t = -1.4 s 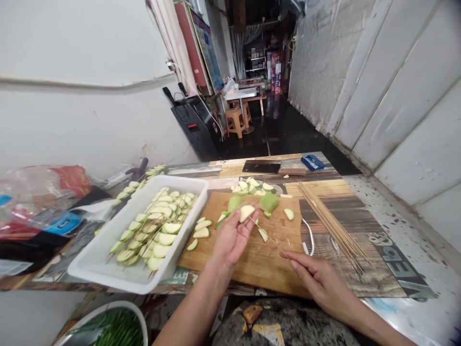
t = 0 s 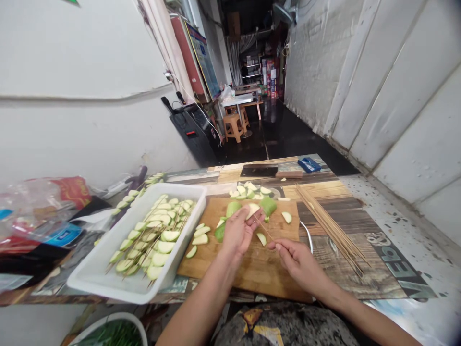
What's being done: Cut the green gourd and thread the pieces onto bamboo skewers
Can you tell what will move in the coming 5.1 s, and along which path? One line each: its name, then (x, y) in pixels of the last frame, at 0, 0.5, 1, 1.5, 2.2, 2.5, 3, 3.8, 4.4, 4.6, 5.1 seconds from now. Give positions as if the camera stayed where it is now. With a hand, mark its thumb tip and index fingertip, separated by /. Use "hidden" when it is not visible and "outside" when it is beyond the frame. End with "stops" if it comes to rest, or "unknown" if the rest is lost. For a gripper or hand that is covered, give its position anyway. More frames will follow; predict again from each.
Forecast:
bamboo skewer: (272, 240) (272, 238) (270, 239) (275, 238) (287, 240) (290, 248) (284, 257) (282, 258) stops
half-moon gourd slice: (253, 210) (252, 210) (254, 214) (270, 228) (285, 231) (286, 240) (282, 252) stops
half-moon gourd slice: hidden hidden hidden (249, 220) (249, 220) (253, 224) (243, 213) (242, 211) (244, 213) stops
left hand: (249, 208)/(252, 207) (249, 205)/(251, 206) (251, 208)/(253, 209) (265, 217)/(268, 220) (268, 225)/(269, 218) (254, 226)/(257, 219) (245, 209)/(246, 208) (239, 209)/(242, 208) stops
right hand: (276, 246)/(268, 250) (275, 245)/(268, 250) (274, 245)/(267, 250) (273, 238)/(269, 247) (287, 241)/(283, 249) (291, 249)/(287, 257) (288, 260)/(285, 270) (285, 260)/(282, 271) stops

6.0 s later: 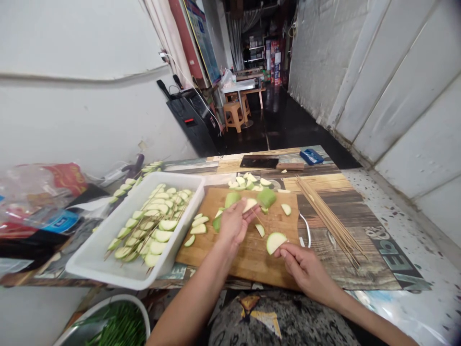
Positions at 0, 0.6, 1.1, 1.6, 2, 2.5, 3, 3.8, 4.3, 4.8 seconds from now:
bamboo skewer: (277, 248) (278, 251) (278, 250) (278, 247) (280, 238) (306, 234) (299, 237) (282, 248) stops
half-moon gourd slice: (276, 242) (278, 245) (276, 244) (276, 239) (277, 231) (305, 228) (298, 233) (282, 246) stops
half-moon gourd slice: (249, 205) (249, 206) (251, 207) (259, 214) (271, 220) (299, 215) (291, 222) (272, 234) stops
left hand: (247, 199)/(249, 201) (246, 200)/(249, 201) (248, 202)/(251, 203) (256, 207)/(259, 208) (265, 210)/(271, 211) (270, 207)/(262, 204) (264, 206)/(259, 204) (244, 202)/(248, 200) (245, 202)/(249, 200) (248, 203)/(253, 200)
right hand: (282, 253)/(276, 260) (284, 256)/(278, 264) (283, 254)/(277, 262) (282, 250)/(276, 257) (285, 241)/(280, 246) (309, 240)/(302, 242) (303, 245)/(297, 251) (289, 255)/(286, 266) stops

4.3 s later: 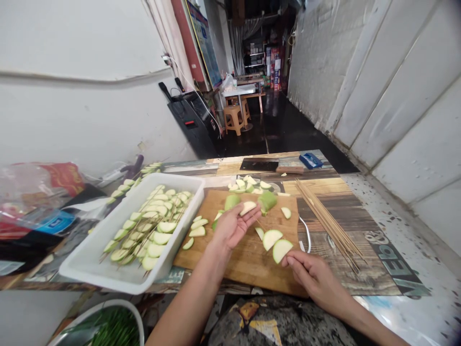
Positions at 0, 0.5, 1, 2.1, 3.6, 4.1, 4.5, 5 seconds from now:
bamboo skewer: (282, 252) (283, 251) (283, 251) (281, 247) (279, 244) (305, 236) (300, 239) (283, 250)
half-moon gourd slice: (282, 250) (283, 249) (284, 250) (281, 247) (279, 242) (306, 234) (300, 237) (283, 249)
half-moon gourd slice: (272, 238) (274, 238) (273, 238) (272, 235) (271, 230) (299, 222) (292, 226) (273, 238)
half-moon gourd slice: (248, 208) (252, 208) (251, 206) (254, 208) (266, 218) (293, 211) (286, 214) (265, 227)
left hand: (245, 205)/(249, 203) (248, 206)/(253, 203) (248, 202)/(252, 202) (251, 202)/(253, 202) (265, 211)/(271, 213) (267, 213)/(259, 201) (267, 210)/(263, 199) (248, 206)/(254, 204)
right hand: (289, 259)/(284, 270) (288, 258)/(284, 268) (290, 260)/(285, 270) (287, 256)/(283, 267) (284, 253)/(278, 259) (311, 246)/(304, 248) (305, 248)/(299, 254) (291, 259)/(286, 269)

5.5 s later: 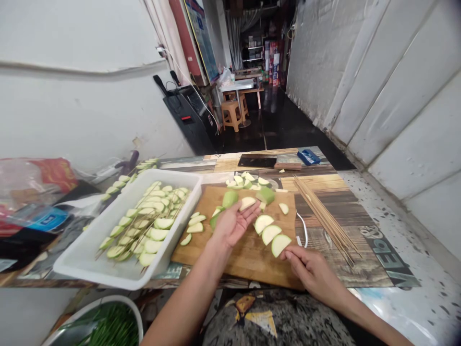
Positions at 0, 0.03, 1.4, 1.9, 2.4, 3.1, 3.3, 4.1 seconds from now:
bamboo skewer: (280, 246) (280, 246) (280, 245) (277, 242) (278, 241) (277, 242) (277, 242) (265, 237)
half-moon gourd slice: (280, 245) (280, 245) (281, 244) (277, 241) (278, 240) (278, 241) (278, 241) (268, 237)
half-moon gourd slice: (271, 234) (271, 233) (271, 232) (268, 230) (269, 228) (269, 230) (269, 230) (257, 229)
half-moon gourd slice: (263, 224) (263, 224) (263, 222) (261, 218) (263, 217) (262, 218) (262, 218) (248, 220)
half-moon gourd slice: (247, 204) (247, 204) (250, 202) (251, 202) (253, 202) (255, 205) (255, 205) (236, 212)
left hand: (243, 202)/(251, 199) (243, 201)/(250, 199) (246, 199)/(251, 199) (249, 196)/(251, 197) (251, 196)/(253, 196) (254, 198)/(258, 199) (255, 198)/(258, 200) (226, 211)/(238, 202)
right hand: (288, 254)/(283, 264) (288, 254)/(283, 264) (287, 254)/(281, 262) (284, 251)/(279, 259) (284, 252)/(278, 257) (285, 253)/(278, 259) (284, 253)/(278, 260) (276, 246)/(270, 244)

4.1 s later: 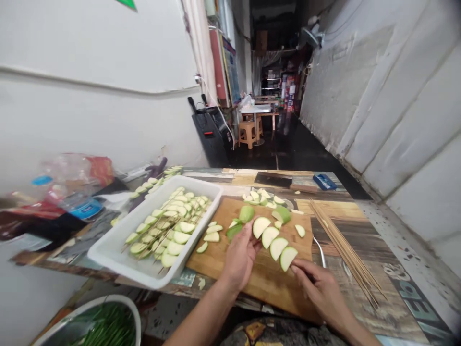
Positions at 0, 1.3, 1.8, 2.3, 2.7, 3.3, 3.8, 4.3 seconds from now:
bamboo skewer: (286, 257) (169, 222) (173, 225) stops
half-moon gourd slice: (288, 258) (174, 219) stops
half-moon gourd slice: (278, 247) (165, 230) (169, 231) stops
half-moon gourd slice: (269, 236) (158, 240) (161, 241) stops
half-moon gourd slice: (260, 227) (150, 252) stops
bamboo skewer: hidden hidden hidden hidden (349, 244) (355, 229) (327, 246) (315, 248)
left hand: (252, 224)/(263, 218) (235, 254)/(240, 237) (238, 253)/(242, 240) (264, 242)/(267, 231) (242, 217)/(241, 211) (290, 221)/(276, 208) (287, 224)/(282, 210) (280, 229)/(276, 219)
right hand: (297, 269)/(290, 266) (182, 212)/(180, 216) (323, 208)/(325, 210) (354, 244)/(355, 248) (352, 245)/(354, 253) (361, 239)/(355, 234) (336, 261)/(325, 253) (320, 255)/(311, 254)

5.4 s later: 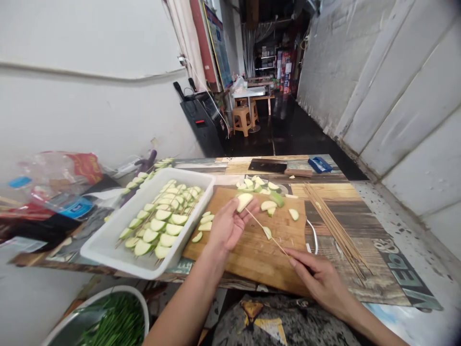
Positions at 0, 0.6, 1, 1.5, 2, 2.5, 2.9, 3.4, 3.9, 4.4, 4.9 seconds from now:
bamboo skewer: (279, 246) (278, 242) (280, 241) (281, 241) (277, 236) (275, 233) (272, 232) (270, 232) (269, 231) (270, 231) (274, 233)
half-moon gourd slice: (244, 202) (245, 202) (246, 202) (253, 203) (256, 196) (257, 194) (254, 192) (255, 194) (256, 196) (258, 197) (264, 203)
left hand: (240, 199)/(244, 197) (241, 200)/(243, 198) (242, 199)/(245, 198) (249, 198)/(253, 199) (254, 190)/(257, 190) (255, 191)/(255, 189) (251, 186)/(254, 186) (253, 188)/(254, 188) (253, 191)/(255, 191) (255, 192)/(256, 192) (261, 197)/(264, 199)
right hand: (294, 263)/(280, 250) (294, 261)/(280, 249) (296, 261)/(282, 248) (289, 252)/(279, 242) (281, 244)/(272, 237) (277, 239)/(269, 233) (273, 237)/(265, 231) (273, 235)/(264, 234) (271, 234)/(261, 235) (271, 233)/(261, 232) (271, 227)/(263, 233)

